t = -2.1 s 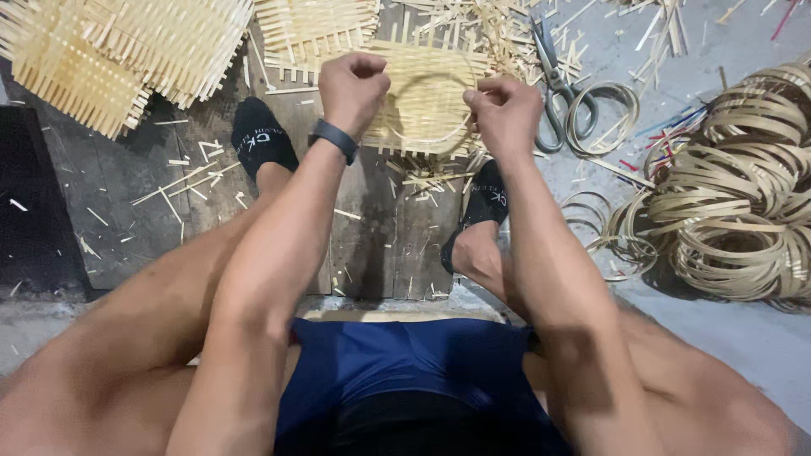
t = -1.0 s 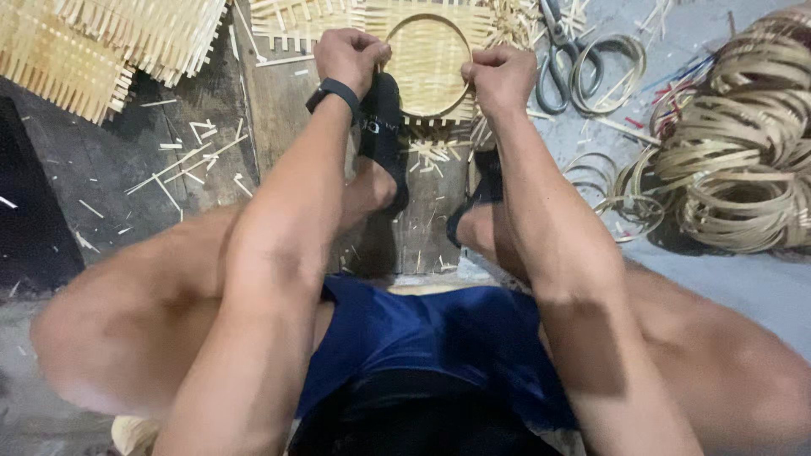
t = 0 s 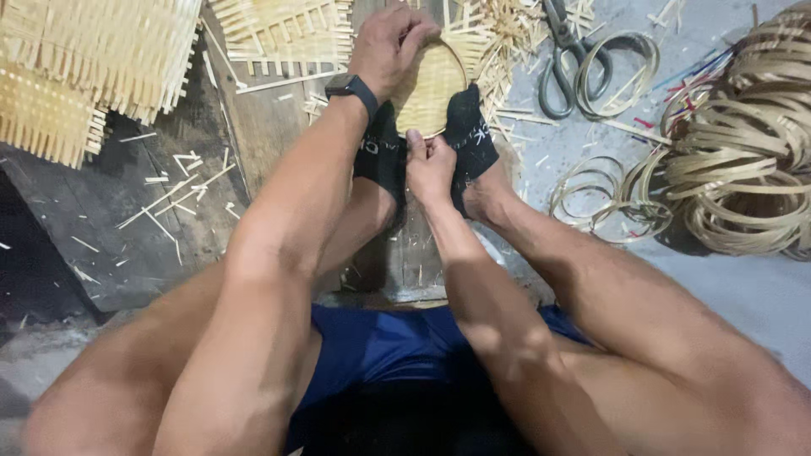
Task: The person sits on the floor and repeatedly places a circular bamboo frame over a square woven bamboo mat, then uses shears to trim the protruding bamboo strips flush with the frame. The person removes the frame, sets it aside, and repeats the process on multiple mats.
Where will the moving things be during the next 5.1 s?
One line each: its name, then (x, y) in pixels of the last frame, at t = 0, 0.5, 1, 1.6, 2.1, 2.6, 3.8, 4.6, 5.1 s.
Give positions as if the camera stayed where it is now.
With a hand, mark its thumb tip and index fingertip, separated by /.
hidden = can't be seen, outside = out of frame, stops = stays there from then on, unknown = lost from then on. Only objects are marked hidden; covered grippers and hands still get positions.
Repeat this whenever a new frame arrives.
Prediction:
circular bamboo frame: (424, 86) (426, 86) (427, 83) (427, 80) (420, 62) (427, 57) (433, 63) (422, 65) (425, 68)
woven bamboo mat: (427, 86) (427, 91) (460, 53) hidden hidden hidden hidden hidden hidden
round wooden mold with block base: hidden hidden hidden (433, 78) (426, 63) (431, 60) (437, 66) (425, 66) (428, 70)
metal shears: (566, 48) (566, 48) (566, 48) (566, 48) (558, 64) (516, 66) (509, 60) (503, 61) (485, 62)
left hand: (446, 8)/(444, 6) (456, 10)/(431, 25) (445, 68)/(452, 60) (447, 102)/(423, 32) (428, 90)/(422, 23) (449, 93)/(441, 35) (446, 92)/(420, 25) (450, 91)/(431, 32) (451, 93)/(446, 35)
right hand: (404, 111)/(404, 134) (457, 52)/(461, 75) (679, 38)/(703, 25) (575, 90)/(600, 64) (532, 117)/(545, 103) (520, 86)/(543, 73) (520, 83)/(542, 67) (510, 82)/(541, 64) (504, 91)/(532, 71)

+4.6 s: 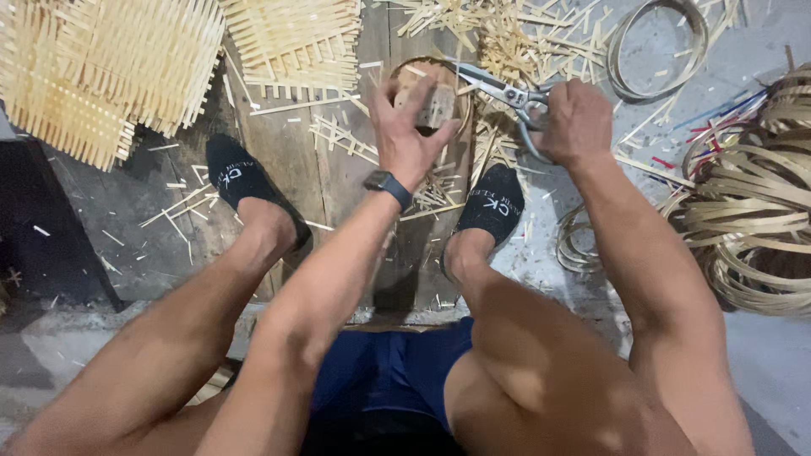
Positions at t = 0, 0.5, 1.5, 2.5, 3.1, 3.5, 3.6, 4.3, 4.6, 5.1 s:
circular bamboo frame: (427, 99) (430, 102) (425, 103) (423, 108) (431, 115) (443, 129) (443, 117) (447, 106) (423, 104) hidden
woven bamboo mat: hidden hidden hidden hidden hidden hidden hidden (447, 106) (425, 104) hidden
round wooden mold with block base: (430, 100) (433, 105) (430, 105) (431, 114) (433, 125) (442, 135) (443, 117) (459, 138) (462, 123) (468, 107)
metal shears: (514, 98) (495, 97) (515, 89) (503, 102) (569, 74) stops
left hand: (454, 125)/(436, 69) (455, 127)/(450, 72) (437, 133)/(425, 69) (424, 147)/(456, 107) (435, 64)/(430, 58) (438, 74)/(441, 67) (418, 78)/(429, 76) (436, 115)/(426, 98) (418, 52)/(420, 67) (429, 40)/(429, 57)
right hand: (523, 117)/(556, 101) (517, 126)/(546, 108) (524, 110)/(550, 101) (528, 117)/(544, 104) (513, 121)/(533, 95) (477, 122)/(479, 124) (477, 132)/(477, 139) (466, 131)/(469, 127) (483, 128)/(474, 130) (503, 117)/(471, 118)

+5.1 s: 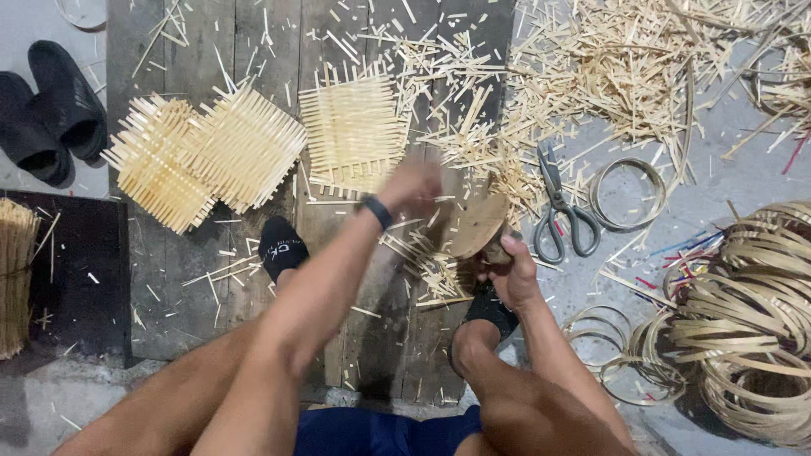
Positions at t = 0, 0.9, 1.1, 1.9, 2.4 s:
round wooden mold with block base: (480, 228) (448, 221) stops
woven bamboo mat: (351, 124) (355, 129) (354, 129) (351, 125) (353, 141)
left hand: (454, 178)/(452, 189) (357, 168)/(352, 141) (358, 179)/(354, 135) (328, 144)/(322, 143) (298, 138)/(277, 127)
right hand: (507, 238)/(482, 236) (467, 238)/(462, 237) (466, 238)/(461, 236) (461, 242)/(457, 240) (502, 218)/(492, 214)

